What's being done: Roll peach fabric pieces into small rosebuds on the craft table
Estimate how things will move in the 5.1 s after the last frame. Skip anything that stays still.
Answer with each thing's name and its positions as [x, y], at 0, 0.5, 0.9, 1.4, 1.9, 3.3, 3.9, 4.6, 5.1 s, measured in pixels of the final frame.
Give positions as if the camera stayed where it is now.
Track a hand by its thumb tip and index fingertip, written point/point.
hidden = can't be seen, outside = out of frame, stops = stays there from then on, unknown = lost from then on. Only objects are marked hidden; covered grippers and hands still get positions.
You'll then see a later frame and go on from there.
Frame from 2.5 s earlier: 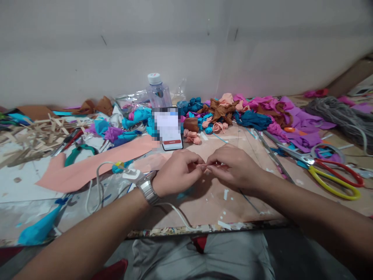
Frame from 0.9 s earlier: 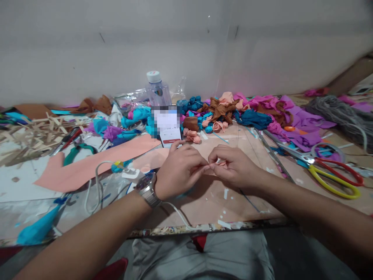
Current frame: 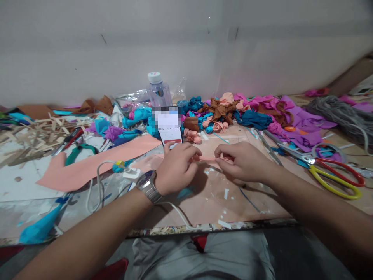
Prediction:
left hand: [194, 161]/[201, 159] [200, 160]/[198, 166] [204, 164]/[203, 170] [204, 165]/[203, 171] [202, 165]/[202, 171] [198, 164]/[201, 164] [190, 159]/[194, 158] [191, 163]/[198, 159] [206, 167]/[205, 169]
right hand: [218, 161]/[219, 161] [219, 147]/[229, 145] [208, 165]/[210, 166] [208, 165]/[208, 166] [208, 165]/[210, 167] [211, 161]/[211, 161] [218, 159]/[218, 161] [221, 159]/[222, 163] [208, 169]/[211, 170]

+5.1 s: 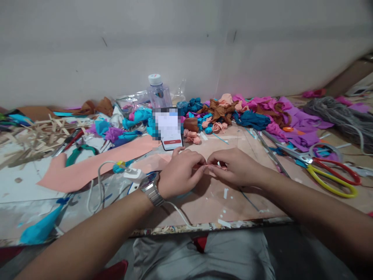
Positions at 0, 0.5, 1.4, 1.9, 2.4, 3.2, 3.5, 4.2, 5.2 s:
left hand: [206, 167]/[205, 169] [206, 166]/[205, 170] [203, 163]/[205, 172] [205, 163]/[202, 167] [206, 162]/[203, 166] [198, 160]/[198, 164] [201, 163]/[200, 167] [204, 167]/[203, 169] [205, 168]/[203, 172]
right hand: [207, 169]/[210, 170] [208, 167]/[208, 167] [208, 167]/[206, 169] [208, 164]/[209, 165] [211, 163]/[211, 167] [218, 158]/[225, 164] [215, 154]/[221, 159] [212, 168]/[214, 174] [210, 168]/[213, 173]

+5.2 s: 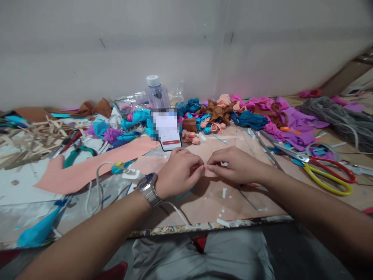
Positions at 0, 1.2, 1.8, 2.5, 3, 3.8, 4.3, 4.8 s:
narrow peach fabric strip: [206, 168] [203, 165] [205, 165] [209, 165] [206, 164] [207, 164] [206, 163] [206, 160]
left hand: [203, 168]/[202, 172] [201, 165]/[202, 172] [202, 165]/[201, 170] [205, 165]/[203, 170] [204, 163]/[201, 168] [206, 165]/[202, 170] [202, 162]/[198, 167] [193, 158]/[190, 165]
right hand: [208, 168]/[211, 173] [207, 167]/[206, 167] [207, 165]/[207, 168] [210, 166]/[211, 171] [207, 165]/[208, 168] [208, 164]/[208, 167] [210, 167]/[206, 163] [220, 160]/[219, 163]

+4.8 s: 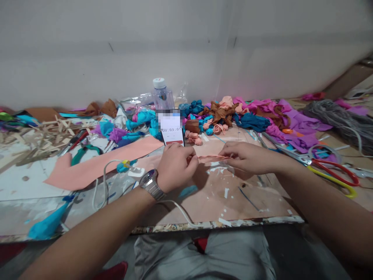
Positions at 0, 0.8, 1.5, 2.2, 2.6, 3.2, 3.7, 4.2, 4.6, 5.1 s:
left hand: [196, 158]/[193, 164] [203, 165]/[204, 170] [205, 166]/[206, 170] [209, 168]/[205, 171] [206, 166]/[200, 169] [194, 161]/[193, 166] [206, 164]/[207, 163] [205, 162]/[204, 167] [207, 163]/[205, 169] [205, 165]/[203, 167]
right hand: [223, 160]/[221, 163] [209, 167]/[208, 170] [208, 168]/[208, 171] [211, 166]/[211, 168] [217, 163]/[218, 163] [224, 158]/[222, 159] [216, 162]/[216, 165] [209, 165]/[211, 165] stops

